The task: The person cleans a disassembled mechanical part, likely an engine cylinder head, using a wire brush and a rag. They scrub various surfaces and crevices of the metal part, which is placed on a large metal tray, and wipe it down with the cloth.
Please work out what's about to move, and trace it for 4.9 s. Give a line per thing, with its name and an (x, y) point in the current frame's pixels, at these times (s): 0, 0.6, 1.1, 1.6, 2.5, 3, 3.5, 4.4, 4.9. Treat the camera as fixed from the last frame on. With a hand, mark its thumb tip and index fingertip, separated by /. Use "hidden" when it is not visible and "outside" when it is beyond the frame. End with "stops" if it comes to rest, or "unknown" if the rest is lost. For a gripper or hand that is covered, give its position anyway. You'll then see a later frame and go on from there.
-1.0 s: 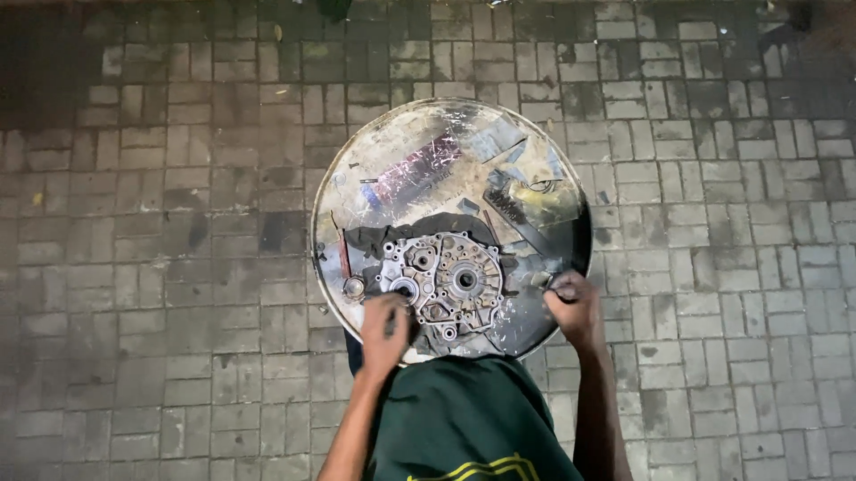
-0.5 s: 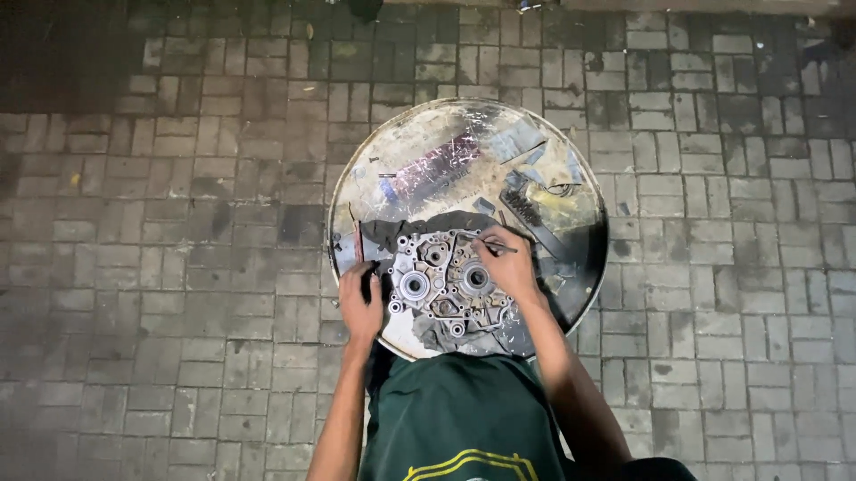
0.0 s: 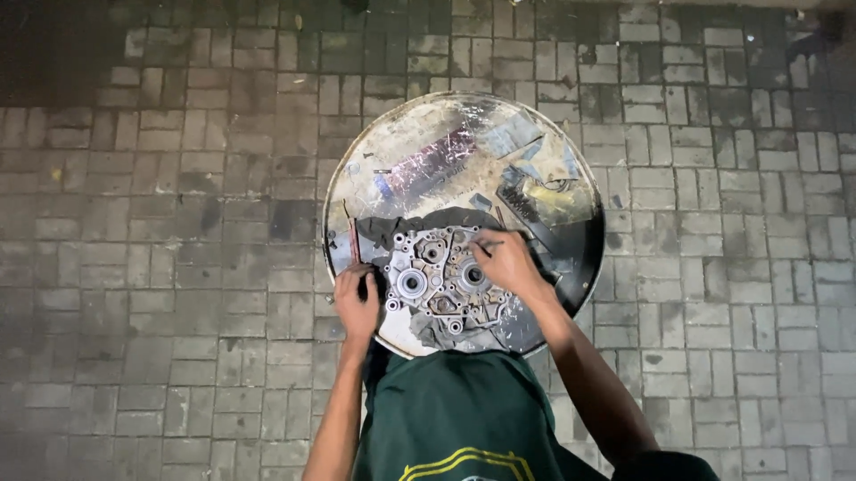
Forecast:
thin metal scraper blade: (487, 246) (489, 237) (482, 232) (475, 236) (483, 232) (490, 271) (484, 264) (539, 288) (543, 277)
left hand: (370, 273)/(373, 272) (370, 275)/(373, 276) (371, 275)/(374, 274) (371, 274)/(375, 275) (370, 275)/(375, 276) (369, 275)/(373, 276) (370, 274)/(374, 277) (404, 260)/(389, 261) (410, 251)/(395, 270)
right hand: (469, 247)/(468, 248) (470, 233)/(474, 240) (466, 225)/(476, 244) (459, 235)/(479, 250) (466, 223)/(483, 249) (471, 259)/(471, 256) (471, 246)/(473, 253) (530, 272)/(521, 263) (530, 260)/(514, 256)

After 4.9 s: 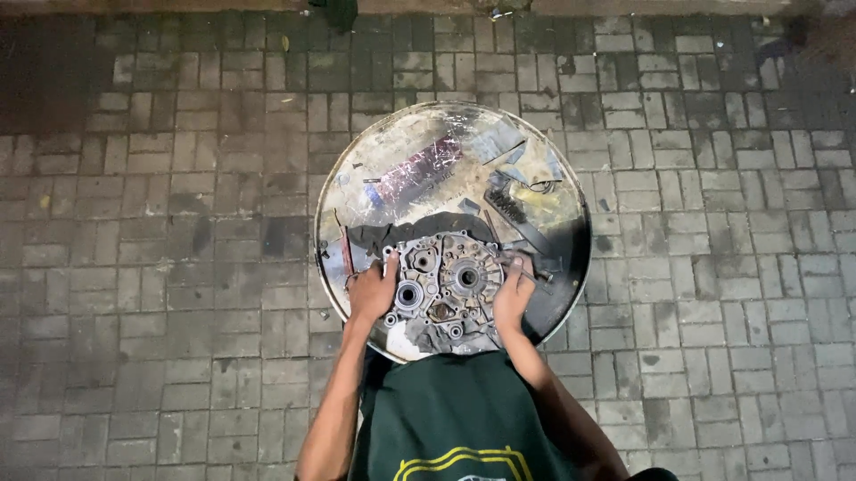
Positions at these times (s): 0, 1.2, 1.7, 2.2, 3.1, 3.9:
silver engine crankcase half: (447, 285) (452, 301) stops
thin metal scraper blade: (535, 274) (477, 285) (480, 291) (477, 271) hidden hidden
left hand: (402, 253)/(389, 274) (407, 289)/(389, 286) (403, 292)/(390, 285) (402, 290)/(391, 285) (399, 291)/(398, 291) (395, 287)/(392, 285)
right hand: (521, 258)/(505, 255) (462, 268)/(463, 272) (468, 275)/(466, 281) (467, 265)/(464, 269) (528, 245)/(522, 247) (537, 279)/(550, 271)

